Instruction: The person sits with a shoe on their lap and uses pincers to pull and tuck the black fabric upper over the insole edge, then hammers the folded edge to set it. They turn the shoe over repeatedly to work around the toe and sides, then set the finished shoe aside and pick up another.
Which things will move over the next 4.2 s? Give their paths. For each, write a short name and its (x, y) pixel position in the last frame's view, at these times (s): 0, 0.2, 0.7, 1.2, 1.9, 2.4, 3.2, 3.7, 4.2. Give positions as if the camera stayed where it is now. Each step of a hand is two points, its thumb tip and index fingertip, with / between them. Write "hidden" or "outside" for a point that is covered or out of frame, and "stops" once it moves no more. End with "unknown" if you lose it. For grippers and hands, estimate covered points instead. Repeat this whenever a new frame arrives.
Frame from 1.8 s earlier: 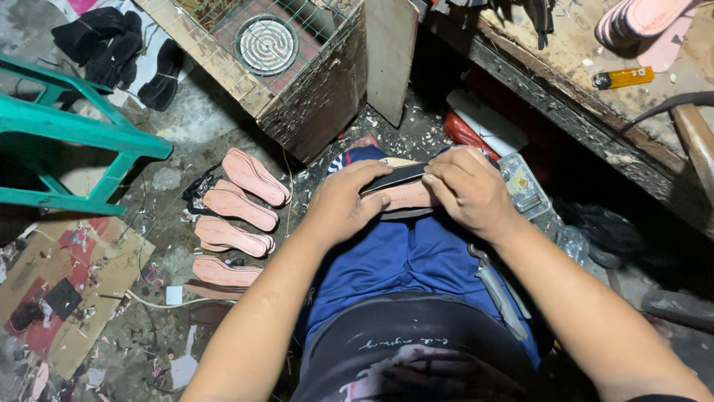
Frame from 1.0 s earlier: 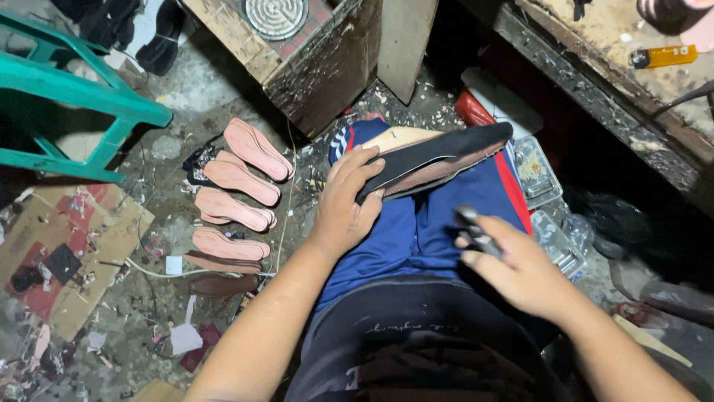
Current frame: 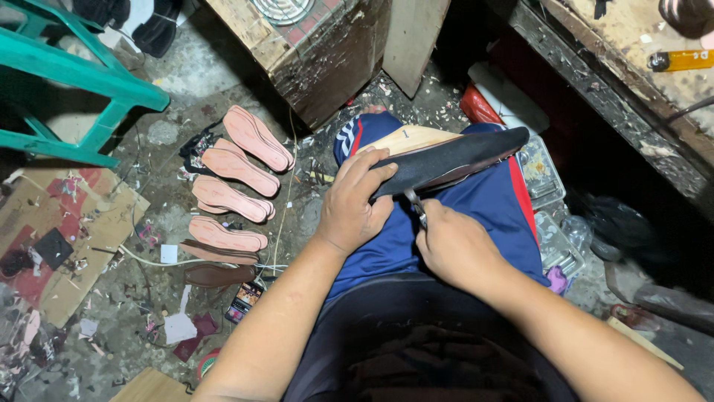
black shoe on wooden last: (435, 159) (436, 155) (438, 150) (442, 152) (456, 146) (461, 148) (477, 142) stops
grey-handled metal pincers: (424, 217) (420, 213) (445, 192) (454, 191) (459, 185) (484, 185) (496, 206) (506, 185) (505, 210)
left hand: (384, 196)/(392, 167) (382, 199)/(389, 151) (405, 177)/(400, 138) (407, 186)/(399, 143) (430, 162)/(431, 125) (439, 174)/(440, 130) (463, 153)/(465, 114) (469, 160)/(467, 124) (477, 159)/(470, 124)
right hand: (423, 229)/(429, 215) (419, 222)/(429, 211) (456, 207)/(458, 191) (464, 205)/(473, 196) (470, 205)/(473, 193) (491, 199)/(503, 189) (482, 200)/(463, 188) (494, 194)/(500, 176) (493, 190)/(476, 192)

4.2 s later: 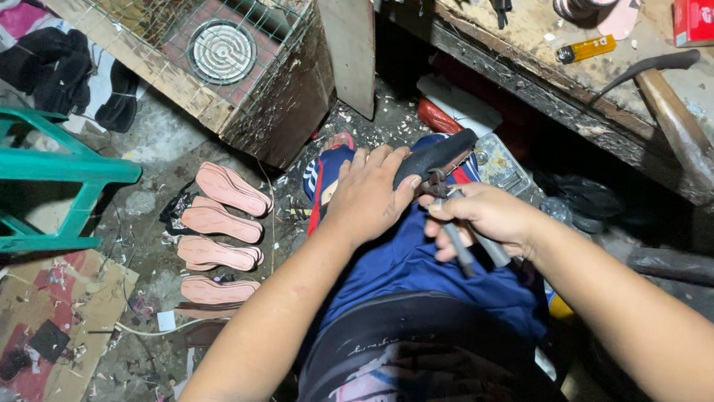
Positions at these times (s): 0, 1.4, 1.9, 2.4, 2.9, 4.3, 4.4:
black shoe on wooden last: (416, 168) (409, 191) (408, 187) (408, 191) (399, 188) (388, 141) (375, 180)
grey-handled metal pincers: (457, 221) (480, 284) (480, 284) (480, 284) (480, 284) (480, 284) (472, 276)
wooden-handled cobbler hammer: (673, 114) (686, 103) (481, 186) (460, 203) (437, 207) (651, 126) (651, 126)
left hand: (416, 183)/(404, 151) (407, 206)/(409, 160) (409, 198)/(418, 169) (411, 207)/(424, 170) (357, 219)/(373, 173) (359, 152)/(335, 112) (338, 200)/(327, 170)
right hand: (440, 206)/(428, 210) (673, 145)/(701, 137) (471, 213)/(492, 202) (455, 229)/(464, 207) (439, 230)/(445, 208) (548, 207)/(571, 181) (469, 295)/(470, 245)

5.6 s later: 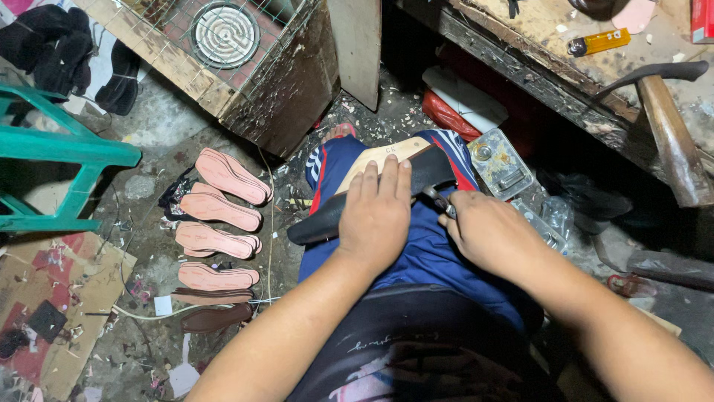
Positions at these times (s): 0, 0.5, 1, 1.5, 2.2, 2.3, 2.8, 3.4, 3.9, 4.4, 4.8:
black shoe on wooden last: (374, 192) (377, 182) (378, 180) (376, 183) (362, 185) (359, 186) (365, 180) (363, 178) (361, 181) (368, 177) (370, 169)
grey-handled metal pincers: (447, 208) (442, 200) (439, 197) (428, 199) (389, 233) (385, 232) (375, 227) (380, 221) (381, 226) (389, 223) (394, 207)
left hand: (405, 200)/(401, 160) (406, 188)/(396, 162) (413, 175)/(398, 157) (407, 184)/(397, 148) (344, 232)/(333, 178) (348, 234)/(331, 181) (343, 236)/(343, 182) (349, 230)/(359, 185) (347, 216)/(354, 185) (352, 217)/(359, 185) (361, 205)/(370, 170)
right hand: (440, 222)/(456, 208) (456, 206)/(459, 200) (454, 205)/(456, 198) (426, 205)/(434, 189) (390, 253)/(376, 215) (387, 252)/(372, 206) (362, 234)/(367, 213) (388, 232)/(388, 216) (398, 234)/(393, 218) (404, 228)/(407, 221) (414, 215)/(412, 204)

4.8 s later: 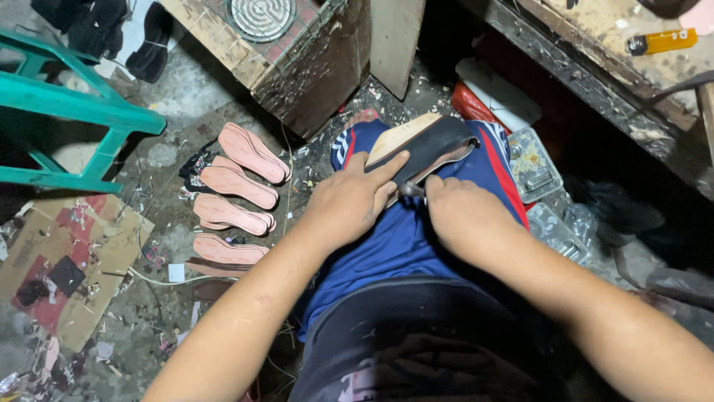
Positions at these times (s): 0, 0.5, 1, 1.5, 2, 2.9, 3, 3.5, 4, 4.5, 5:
black shoe on wooden last: (406, 154) (415, 152) (418, 150) (421, 145) (421, 144) (428, 141) (427, 142) (408, 158) (422, 175) (411, 182) (414, 175)
grey-handled metal pincers: (424, 195) (429, 191) (435, 186) (440, 183) (448, 178) (488, 269) stops
wooden-handled cobbler hammer: (706, 109) (706, 109) (706, 109) (706, 109) (706, 109) (706, 109) (706, 109) outside (509, 190) (480, 184) (449, 205)
left hand: (393, 190)/(405, 155) (403, 182)/(413, 148) (407, 179)/(415, 142) (416, 171)/(418, 128) (421, 163)/(401, 122) (434, 155)/(402, 126) (436, 153)/(402, 136) (385, 209)/(362, 168) (392, 200)/(390, 179) (391, 202)/(387, 184) (389, 202)/(384, 187)
right hand: (444, 206)/(443, 195) (452, 200)/(455, 193) (459, 200)/(460, 192) (464, 186)/(466, 181) (476, 184)/(478, 173) (520, 258)/(529, 209) (605, 205)/(643, 165) (668, 197)/(681, 194) (492, 215)/(509, 198) (475, 218)/(488, 208) (455, 229)/(459, 190)

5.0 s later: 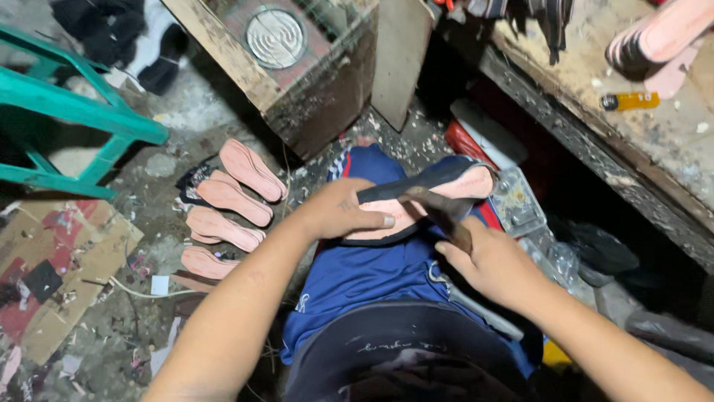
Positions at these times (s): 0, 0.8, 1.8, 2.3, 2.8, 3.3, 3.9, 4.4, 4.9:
black shoe on wooden last: (411, 200) (406, 184) (407, 183) (393, 180) (422, 225) (389, 231) (384, 222) (398, 235) (364, 227)
wooden-handled cobbler hammer: (446, 221) (465, 189) (561, 168) (691, 179) (673, 155) (673, 155) (673, 155) (673, 155) (631, 151)
left hand: (386, 223)/(381, 209) (372, 221)/(368, 172) (368, 222)/(358, 179) (364, 230)/(355, 194) (368, 185)/(426, 177) (351, 166)/(400, 168) (354, 165)/(394, 160) (378, 208)/(371, 172) (287, 164)/(324, 164)
right hand: (446, 251)/(451, 216) (457, 235)/(472, 202) (559, 207)/(571, 161) (676, 203)/(708, 182) (440, 213)/(461, 200) (362, 178)/(358, 145) (378, 176)/(377, 141) (408, 208)/(402, 182) (540, 184)/(572, 147)

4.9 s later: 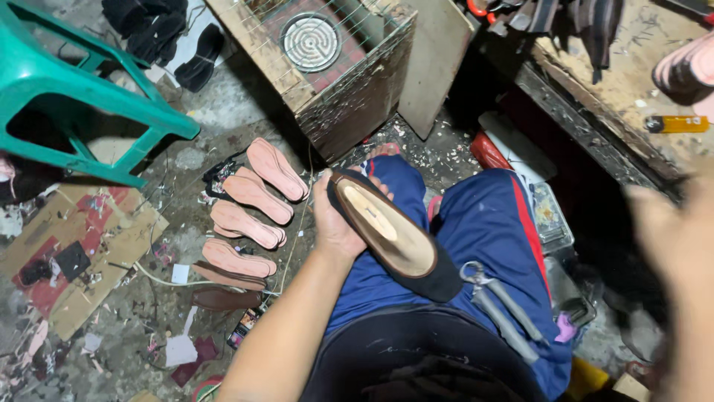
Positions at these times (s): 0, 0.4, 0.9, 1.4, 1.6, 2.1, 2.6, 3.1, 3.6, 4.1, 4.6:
black shoe on wooden last: (393, 234) (402, 218) (407, 213) (401, 218) (404, 218) (422, 219) (381, 235) (411, 237) (438, 243) (441, 237) (422, 234)
wooden-handled cobbler hammer: (680, 185) (634, 184) (568, 184) (577, 173) outside outside stops
left hand: (323, 167)/(358, 169) (333, 167)/(346, 158) (340, 152)/(365, 163) (325, 156)/(348, 169) (345, 178)/(338, 161) (391, 187)/(354, 166) (322, 200)/(335, 190) (359, 144)/(386, 158) (410, 146)/(441, 166) (422, 142)/(436, 159) (385, 144)/(393, 164)

